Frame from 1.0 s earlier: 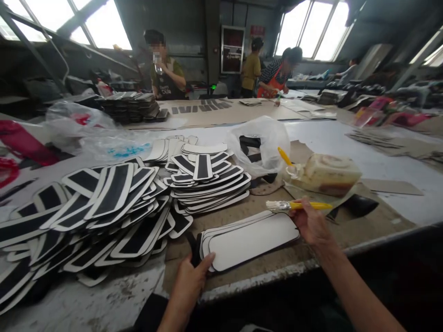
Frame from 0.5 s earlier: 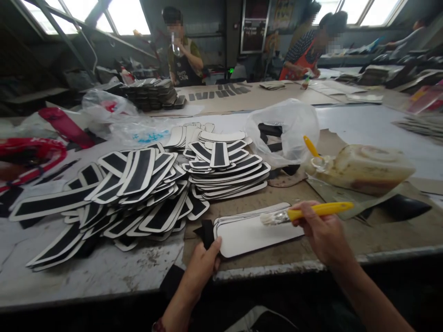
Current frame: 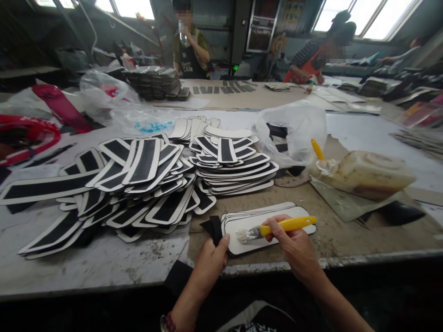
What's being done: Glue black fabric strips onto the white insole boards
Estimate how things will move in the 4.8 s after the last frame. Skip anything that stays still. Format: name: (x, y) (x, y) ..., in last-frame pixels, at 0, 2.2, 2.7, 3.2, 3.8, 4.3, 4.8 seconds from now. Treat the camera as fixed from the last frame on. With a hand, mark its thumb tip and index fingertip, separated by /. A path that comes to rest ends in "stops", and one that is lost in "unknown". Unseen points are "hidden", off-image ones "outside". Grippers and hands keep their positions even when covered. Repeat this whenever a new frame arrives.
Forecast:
yellow-handled glue brush: (276, 228) hidden hidden (319, 225) (254, 217) (251, 217) (312, 219)
bunch of black fabric strips: (213, 231) hidden hidden hidden (214, 227) (214, 223) (217, 222)
black fabric strip: hidden hidden hidden (310, 244) (266, 236) (268, 233) (266, 230)

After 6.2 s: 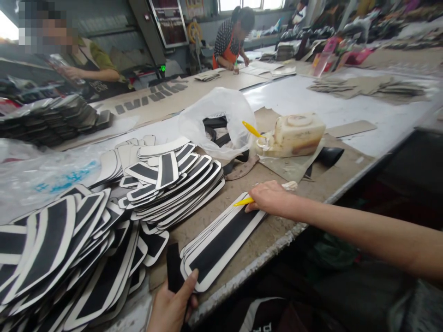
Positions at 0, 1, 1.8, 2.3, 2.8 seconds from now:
yellow-handled glue brush: (260, 196) (273, 196) (265, 204) (272, 202) (256, 204)
bunch of black fabric strips: (174, 267) (173, 274) (157, 291) (143, 318) (122, 324)
white insole board: (223, 242) (223, 242) (219, 247) (219, 249) (206, 261)
black fabric strip: (223, 242) (230, 237) (219, 247) (219, 249) (206, 261)
left hand: (198, 266)/(193, 286) (195, 272)/(190, 281) (179, 284)/(174, 276) (158, 303)/(158, 291) (152, 305)/(157, 303)
right hand: (247, 209)/(255, 201) (257, 197)/(257, 195) (245, 208)/(247, 200) (246, 212)/(256, 210) (238, 206)/(252, 218)

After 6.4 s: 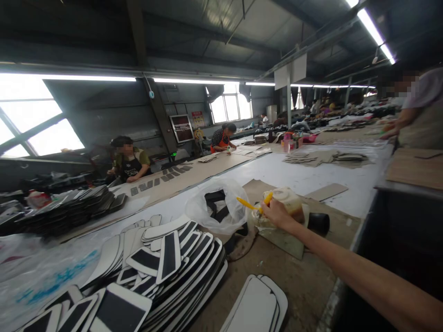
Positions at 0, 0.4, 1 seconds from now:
yellow-handled glue brush: (266, 202) (265, 282) outside
right hand: (260, 202)/(262, 208) (258, 274)/(258, 273) outside

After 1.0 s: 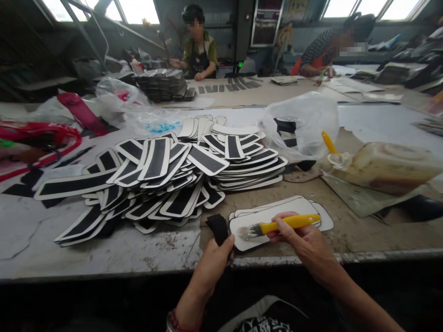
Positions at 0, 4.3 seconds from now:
yellow-handled glue brush: (278, 225) (376, 230)
right hand: (276, 220)/(274, 220) (340, 209)/(341, 221)

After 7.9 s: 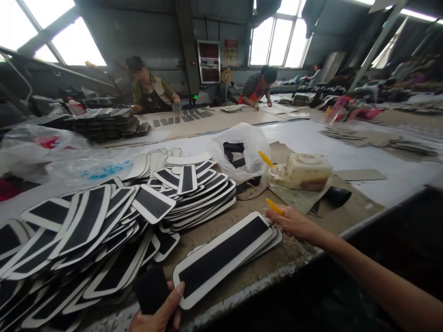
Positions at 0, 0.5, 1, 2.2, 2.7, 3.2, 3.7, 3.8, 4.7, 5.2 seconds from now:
yellow-handled glue brush: (280, 212) (285, 223) (298, 232) (290, 241) (297, 248) (285, 242) (271, 214) (276, 215) (295, 236) (284, 243)
bunch of black fabric strips: hidden (156, 297) (164, 301) (156, 304) (171, 292) (158, 301) (144, 270) (150, 265) (153, 284) (157, 289)
white insole board: (223, 258) (233, 265) (243, 270) (229, 284) (245, 276) (238, 269) (215, 243) (217, 240) (234, 252) (229, 256)
black fabric strip: (223, 258) (233, 265) (243, 270) (229, 284) (245, 276) (238, 269) (215, 243) (217, 240) (234, 252) (229, 256)
right hand: (265, 212)/(272, 223) (267, 227)/(277, 235) (275, 228)/(282, 239) (266, 243)/(274, 252) (267, 242)/(270, 249) (264, 237)/(274, 255) (253, 208)/(262, 219) (257, 202)/(264, 215) (269, 228)/(276, 233) (260, 222)/(268, 233)

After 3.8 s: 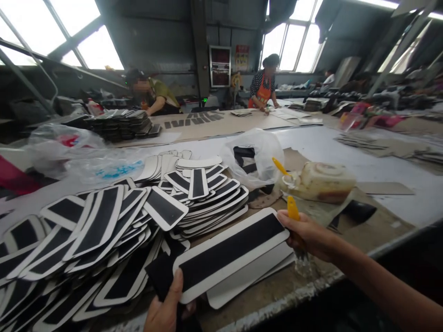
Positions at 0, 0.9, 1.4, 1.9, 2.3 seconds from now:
yellow-handled glue brush: (297, 231) (322, 258) (307, 264) (299, 255) (295, 246)
bunch of black fabric strips: (161, 276) (163, 298) (168, 304) (156, 291) (160, 294)
white insole board: (232, 254) (251, 269) (244, 272) (229, 269) (238, 259)
black fabric strip: (232, 254) (251, 269) (244, 272) (229, 269) (238, 259)
left hand: (185, 268)/(184, 286) (187, 292)/(185, 281) (192, 292)/(190, 297) (177, 277)/(188, 311) (180, 282)/(188, 287)
right hand: (276, 215)/(283, 228) (291, 246)/(297, 250) (278, 237)/(287, 250) (275, 226)/(280, 243) (272, 234)/(277, 243)

